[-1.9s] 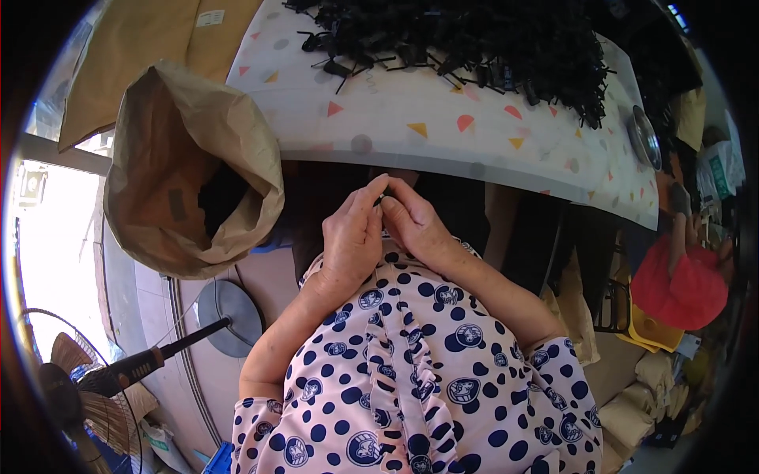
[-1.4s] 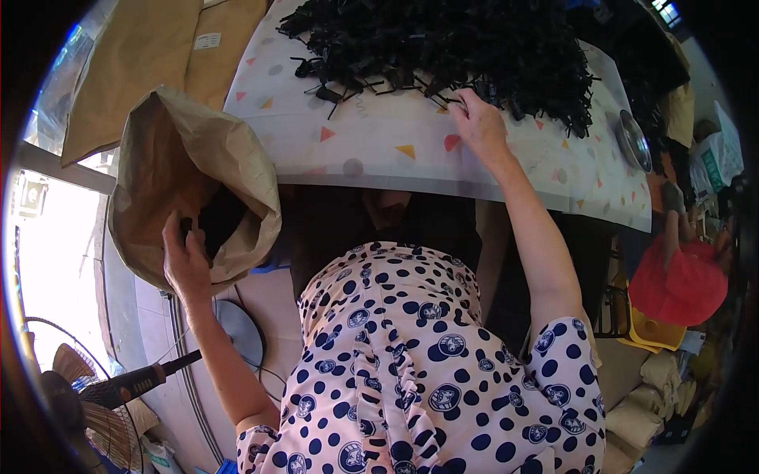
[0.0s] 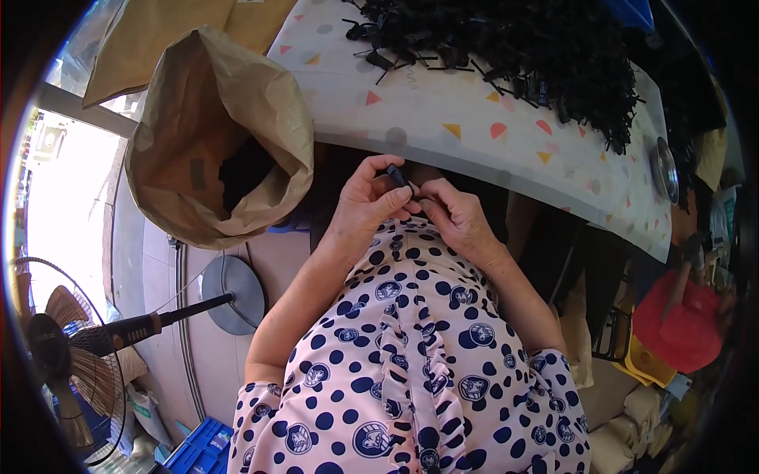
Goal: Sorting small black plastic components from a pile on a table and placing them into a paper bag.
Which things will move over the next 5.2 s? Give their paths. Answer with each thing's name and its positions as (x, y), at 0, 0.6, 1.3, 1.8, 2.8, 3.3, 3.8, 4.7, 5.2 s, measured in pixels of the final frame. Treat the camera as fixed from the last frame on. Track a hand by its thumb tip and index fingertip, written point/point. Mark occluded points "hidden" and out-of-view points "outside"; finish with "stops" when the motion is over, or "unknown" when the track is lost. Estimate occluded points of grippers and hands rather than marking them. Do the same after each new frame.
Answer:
small black plastic part: (396, 177) (403, 199) (406, 196) (400, 188) (411, 189) (407, 186) hidden hidden hidden
small black plastic part: hidden hidden hidden hidden hidden hidden hidden (409, 178) (410, 196)
small metal trimming blade: (413, 187) (412, 197) (415, 200) (416, 202) (418, 191) hidden hidden (427, 191) (422, 197)
left hand: (406, 191)/(402, 163) (409, 213)/(406, 189) (406, 209)/(408, 182) (394, 190)/(408, 163) (405, 203)/(414, 171) (401, 201)/(412, 171) (221, 166)/(203, 143) (424, 194)/(414, 163) (414, 208)/(415, 186)
right hand: (424, 204)/(421, 195) (416, 204)/(413, 204) (414, 198)/(408, 195) (430, 192)/(423, 186) (425, 190)/(405, 180) (414, 190)/(400, 177) (527, 109)/(530, 101) (430, 201)/(427, 195) (426, 200)/(423, 199)

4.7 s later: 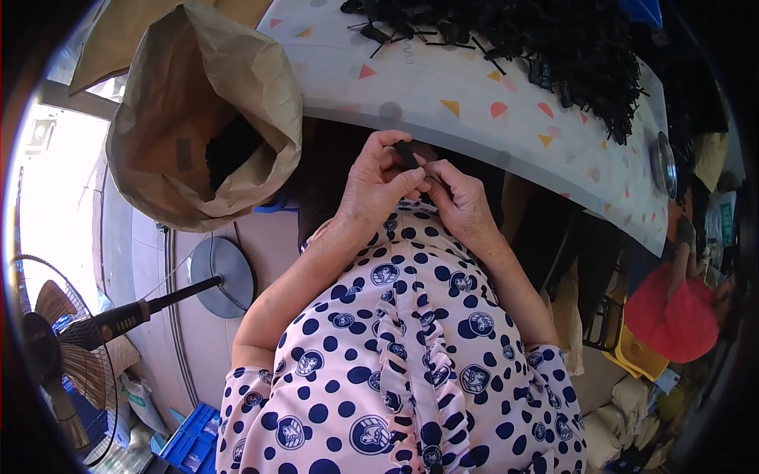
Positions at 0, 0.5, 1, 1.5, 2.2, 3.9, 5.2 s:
small black plastic part: (406, 155) (406, 174) (402, 161) (416, 180) (410, 163) hidden hidden
small black plastic part: hidden hidden hidden hidden hidden (412, 152) (405, 171)
small metal trimming blade: (423, 169) (418, 176) (432, 168) (447, 160) hidden (428, 175) hidden
left hand: (421, 171)/(411, 139) (410, 187)/(411, 163) (413, 177)/(410, 152) (415, 179)/(431, 154) (407, 179)/(413, 144) (413, 156)/(415, 130) (407, 184)/(408, 157)
right hand: (427, 179)/(423, 173) (423, 179)/(419, 178) (431, 165)/(421, 158) (436, 169)/(423, 166) (431, 162)/(411, 156) (429, 177)/(428, 175) (416, 174)/(411, 173)

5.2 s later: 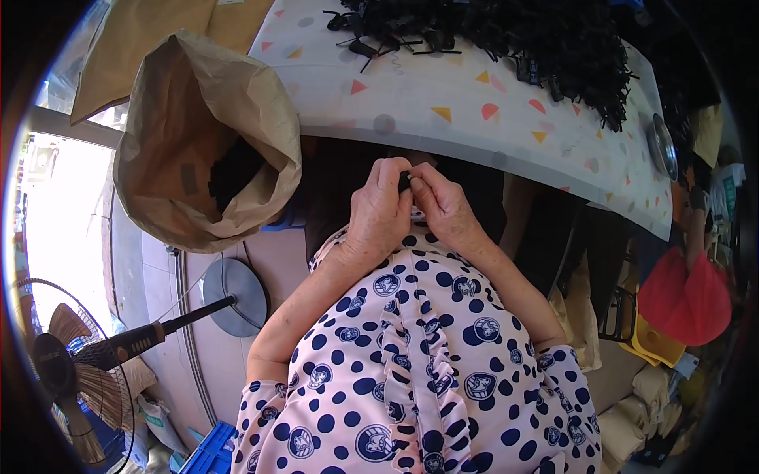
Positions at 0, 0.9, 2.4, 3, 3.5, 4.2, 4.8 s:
small black plastic part: (403, 180) (388, 165) (398, 185) hidden hidden hidden hidden
small black plastic part: hidden hidden hidden hidden (447, 136) (438, 176) (410, 177)
small metal trimming blade: hidden (430, 171) hidden hidden hidden hidden (414, 177)
left hand: (406, 193)/(404, 167) (392, 169)/(392, 149) (400, 193)/(411, 164) (205, 162)/(193, 141) (401, 138)/(416, 132) (426, 190)/(430, 158) (407, 192)/(415, 162)
right hand: (414, 183)/(409, 182) (425, 177)/(415, 172) (414, 178)/(400, 167) (514, 71)/(528, 68) (468, 137)/(470, 120) (458, 187)/(449, 158) (420, 183)/(409, 164)

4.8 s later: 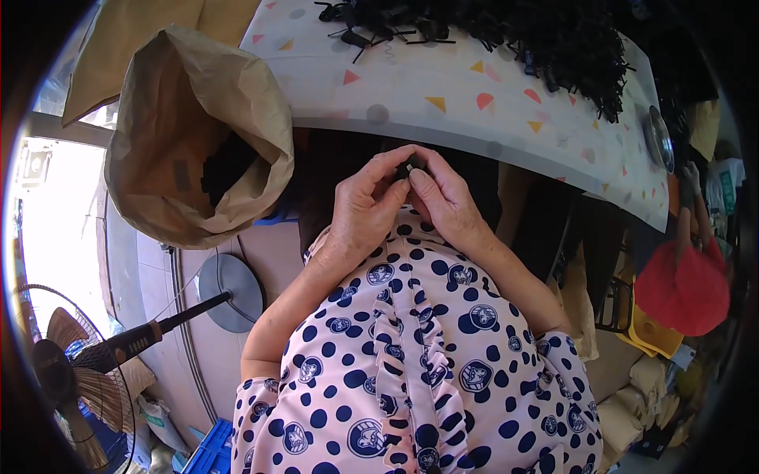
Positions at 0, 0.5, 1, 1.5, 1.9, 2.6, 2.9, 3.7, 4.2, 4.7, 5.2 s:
small black plastic part: (404, 168) (404, 171) (384, 159) (405, 179) (399, 175) (365, 201) (370, 208) (386, 206) hidden hidden hidden
small black plastic part: hidden hidden hidden hidden hidden (435, 33) (439, 38) (411, 150) (406, 155) (406, 168) (416, 162)
small metal trimming blade: (409, 168) (423, 163) (436, 158) (426, 164) (411, 175) hidden hidden hidden hidden hidden hidden
left hand: (402, 184)/(410, 152) (399, 179)/(409, 148) (384, 166)/(386, 136) (409, 196)/(415, 162) (408, 189)/(405, 163) (360, 164)/(369, 184) (370, 165)/(379, 171) (402, 163)/(408, 129) (411, 174)/(411, 140) (406, 176)/(415, 146) (399, 174)/(408, 149)
right hand: (415, 174)/(403, 155) (410, 168)/(398, 154) (417, 167)/(411, 161) (411, 173)/(414, 183) (416, 181)/(406, 185) (452, 53)/(455, 43) (455, 60)/(459, 54) (421, 183)/(414, 162) (430, 168)/(416, 148) (418, 164)/(404, 148) (411, 168)/(401, 146)

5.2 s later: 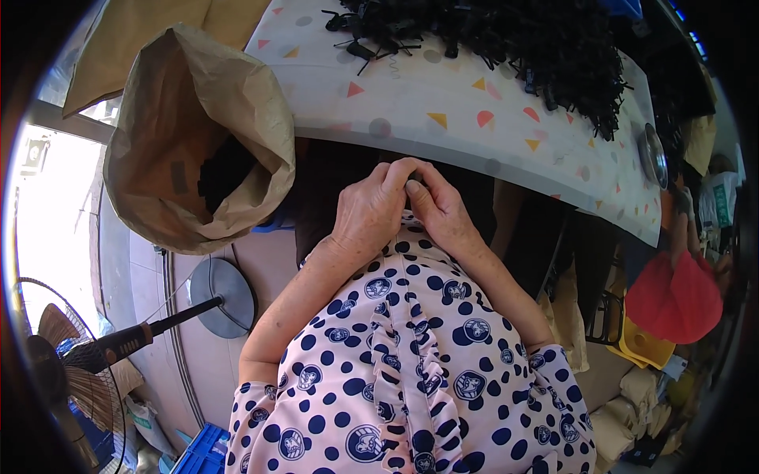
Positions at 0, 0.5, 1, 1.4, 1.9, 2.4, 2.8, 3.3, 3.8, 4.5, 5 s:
small black plastic part: (414, 178) (385, 176) (412, 196) (396, 192) (351, 166) (253, 162) hidden hidden hidden hidden hidden
small black plastic part: hidden hidden hidden hidden hidden hidden (383, 93) (408, 139) (406, 156) (389, 149) (413, 173)
small metal trimming blade: hidden (410, 197) (432, 184) (408, 194) (406, 156) (404, 118) (401, 90) (411, 123) (421, 158) (444, 157) (441, 160)
left hand: (397, 189)/(407, 165) (381, 174)/(384, 157) (417, 213)/(421, 182) (403, 208)/(404, 183) (352, 177)/(346, 153) (270, 154)/(246, 119) (400, 115)/(376, 81) (409, 152)/(410, 126) (402, 168)/(409, 138) (386, 154)/(390, 126) (415, 187)/(422, 155)
right hand: (408, 184)/(400, 162) (420, 190)/(414, 178) (413, 196)/(423, 202) (413, 199)/(408, 202) (361, 169)/(354, 168) (367, 57)/(379, 50) (386, 98)/(386, 108) (431, 144)/(413, 140) (414, 163)/(401, 154) (425, 164)/(417, 155) (424, 171)/(419, 173)

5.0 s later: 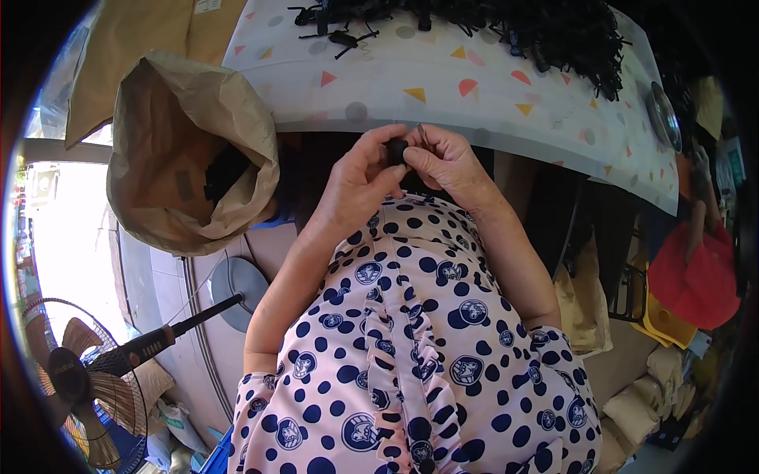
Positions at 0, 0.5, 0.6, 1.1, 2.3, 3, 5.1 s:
small black plastic part: (395, 152) (381, 152) (375, 155) (216, 155) hidden hidden hidden
small black plastic part: (344, 39) (344, 39) (344, 39) (344, 39) (380, 150) (382, 165) (375, 152)
small metal trimming blade: (422, 135) (392, 152) (387, 154) hidden (395, 151) (393, 163) (381, 156)
left hand: (399, 166)/(404, 132) (390, 166)/(388, 142) (385, 168)/(380, 146) (225, 163)/(211, 146) (393, 161)/(385, 128) (392, 178)/(386, 154) (371, 166)/(376, 139)
right hand: (405, 148)/(402, 151) (397, 155)/(389, 160) (390, 157)/(382, 160) (378, 53)/(377, 37) (406, 166)/(398, 155) (398, 168)/(394, 168) (387, 153)/(369, 145)

